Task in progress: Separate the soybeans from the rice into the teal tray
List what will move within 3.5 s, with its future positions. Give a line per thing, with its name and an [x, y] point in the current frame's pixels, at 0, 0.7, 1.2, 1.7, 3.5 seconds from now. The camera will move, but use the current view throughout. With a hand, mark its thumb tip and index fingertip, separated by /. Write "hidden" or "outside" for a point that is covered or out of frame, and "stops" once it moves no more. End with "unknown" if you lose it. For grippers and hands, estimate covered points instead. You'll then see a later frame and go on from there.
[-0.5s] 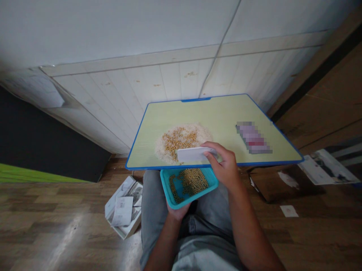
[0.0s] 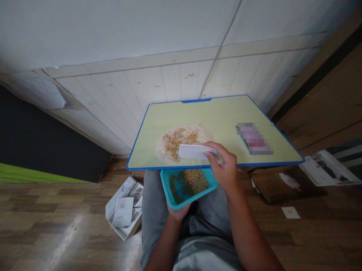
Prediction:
white plastic scraper card: [197, 152] [195, 157] [211, 148] [209, 151] [214, 147]
right hand: [206, 151]/[200, 147] [203, 155]/[196, 151] [219, 149]/[219, 142] [217, 150]/[215, 143] [222, 148]/[223, 141]

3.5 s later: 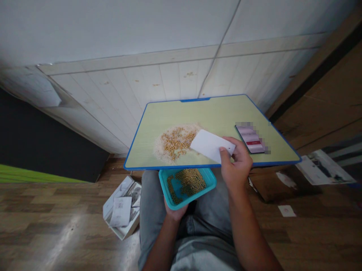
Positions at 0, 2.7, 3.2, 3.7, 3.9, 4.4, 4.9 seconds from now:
white plastic scraper card: [212, 146] [201, 147] [200, 147] [198, 151] [197, 153] [195, 155] [194, 155]
right hand: [220, 148]/[221, 141] [209, 147]/[206, 141] [208, 147]/[205, 141] [206, 150]/[202, 144] [205, 151]/[201, 145] [203, 152]/[199, 146] [201, 152]/[196, 147]

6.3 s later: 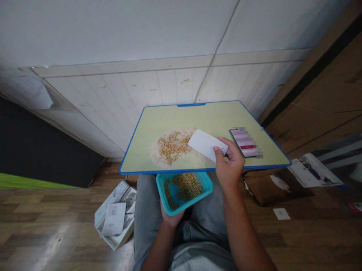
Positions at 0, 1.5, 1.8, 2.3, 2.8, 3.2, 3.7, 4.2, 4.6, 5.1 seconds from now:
white plastic scraper card: [208, 145] [199, 144] [198, 144] [200, 145] [197, 147] [197, 152] [199, 152] [196, 154] [197, 155] [198, 157]
left hand: [166, 185]/[177, 180] [168, 186]/[180, 177] [168, 187]/[180, 177] [169, 186]/[180, 181] [167, 183]/[182, 174] [169, 186]/[179, 180] [169, 186]/[180, 179] stops
right hand: [215, 147]/[215, 141] [206, 145]/[202, 137] [205, 145]/[201, 137] [207, 146]/[205, 139] [202, 146]/[201, 140] [203, 149]/[203, 143] [204, 151]/[203, 146] [202, 152]/[201, 147] [204, 152]/[203, 147] [205, 153]/[204, 148]

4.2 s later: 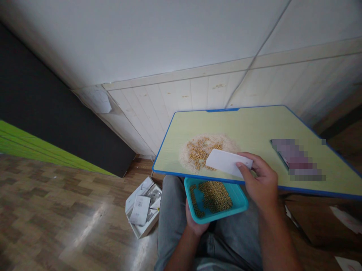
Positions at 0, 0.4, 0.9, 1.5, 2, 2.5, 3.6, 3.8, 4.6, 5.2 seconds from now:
white plastic scraper card: [228, 163] [230, 165] [231, 166] [233, 167] [233, 168] [234, 169] [229, 169] [228, 169] [228, 170] [237, 165]
right hand: [237, 161]/[235, 156] [239, 162]/[238, 156] [240, 163]/[238, 158] [242, 163]/[240, 158] [241, 165]/[240, 159] [243, 166]/[241, 161] [238, 165]/[235, 160] [237, 166]/[234, 160] [236, 166]/[233, 161] [245, 164]/[243, 158]

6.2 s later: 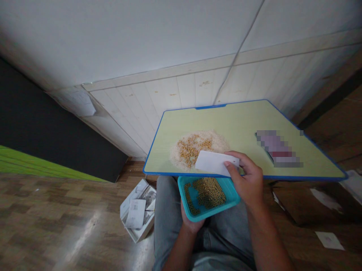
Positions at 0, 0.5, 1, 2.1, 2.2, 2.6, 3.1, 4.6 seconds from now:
white plastic scraper card: [217, 163] [225, 159] [221, 158] [220, 161] [219, 161] [218, 161] [226, 149] [214, 154]
right hand: [225, 161]/[222, 156] [232, 158]/[230, 152] [229, 158]/[227, 152] [228, 159]/[226, 154] [227, 159]/[225, 154] [226, 159]/[224, 153] [235, 150]/[232, 143] [222, 153]/[217, 147]

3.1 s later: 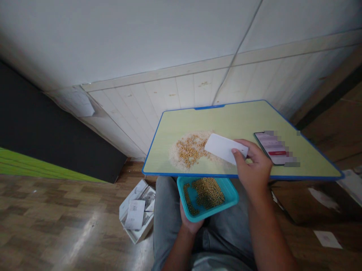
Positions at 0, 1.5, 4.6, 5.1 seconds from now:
white plastic scraper card: [226, 149] [214, 153] [221, 152] [226, 142]
right hand: [234, 150]/[231, 143] [221, 152]/[216, 147] [228, 152]/[227, 146] [234, 143]/[232, 136]

